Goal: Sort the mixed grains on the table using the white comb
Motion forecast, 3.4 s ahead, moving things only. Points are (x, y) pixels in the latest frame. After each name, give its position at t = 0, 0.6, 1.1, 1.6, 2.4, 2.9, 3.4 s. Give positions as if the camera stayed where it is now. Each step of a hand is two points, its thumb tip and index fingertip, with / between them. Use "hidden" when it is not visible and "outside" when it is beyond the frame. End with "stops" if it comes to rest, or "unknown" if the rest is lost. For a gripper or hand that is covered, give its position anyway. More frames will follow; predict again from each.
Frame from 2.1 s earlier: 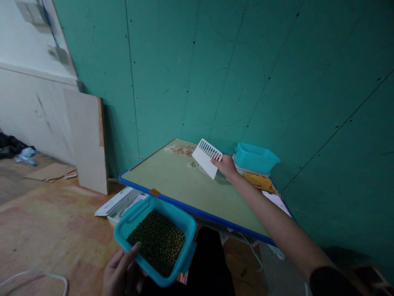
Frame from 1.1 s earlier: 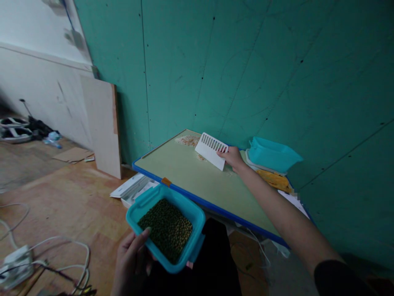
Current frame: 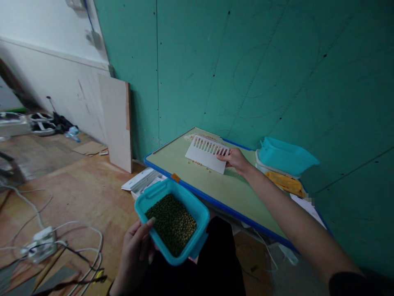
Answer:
white slotted comb: (207, 154) (202, 157) (202, 159) (201, 161) (237, 175) (241, 195) (231, 179)
teal container of green and yellow beans: (172, 220) (173, 221) (174, 221) (174, 221) (177, 221) (189, 219) hidden
left hand: (156, 219)/(149, 240) (158, 219)/(152, 239) (159, 220)/(152, 240) (159, 220)/(151, 241) (161, 219)/(159, 239) (176, 218)/(172, 234) unknown
right hand: (215, 158)/(216, 155) (211, 161)/(211, 158) (211, 164)/(212, 160) (211, 166)/(211, 162) (246, 180)/(245, 180) (253, 203)/(246, 201) (242, 185)/(238, 186)

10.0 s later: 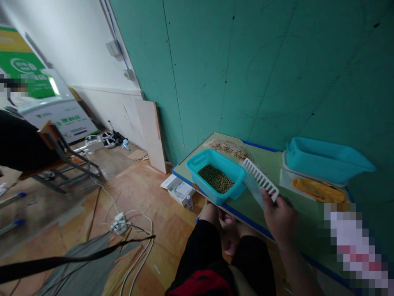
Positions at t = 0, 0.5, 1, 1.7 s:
white slotted comb: (259, 182) (261, 182) (261, 184) (267, 157)
right hand: (262, 192)/(265, 201) (263, 192)/(267, 200) (260, 191)/(263, 207) (265, 164)/(266, 175)

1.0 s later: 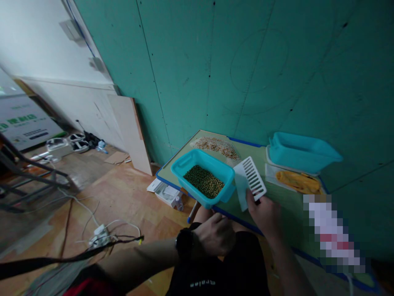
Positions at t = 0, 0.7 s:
white slotted comb: (249, 182) (254, 154)
right hand: (249, 189)/(252, 204) (252, 161)/(253, 171)

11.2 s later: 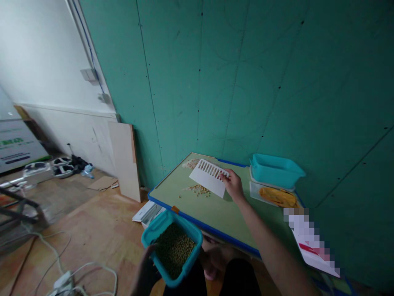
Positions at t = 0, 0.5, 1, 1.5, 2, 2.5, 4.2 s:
white slotted comb: (209, 177) (202, 183) (201, 183) (198, 184) (195, 186) (192, 189) (201, 180)
right hand: (218, 174)/(220, 172) (209, 178)/(211, 176) (208, 180)/(208, 177) (204, 183)/(204, 179) (201, 185)/(201, 180) (199, 188)/(201, 189) (209, 180)/(212, 187)

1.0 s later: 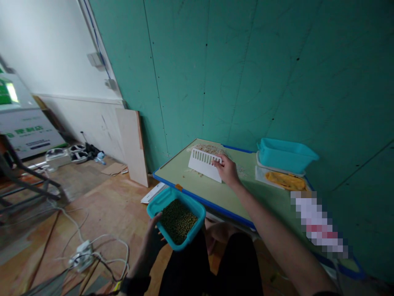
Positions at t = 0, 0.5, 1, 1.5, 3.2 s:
white slotted comb: (206, 164) (203, 165) (199, 166) (196, 169) (206, 160)
right hand: (213, 161)/(213, 158) (208, 163)/(208, 160) (205, 165)/(205, 161) (203, 167)/(205, 170) (213, 160)/(216, 168)

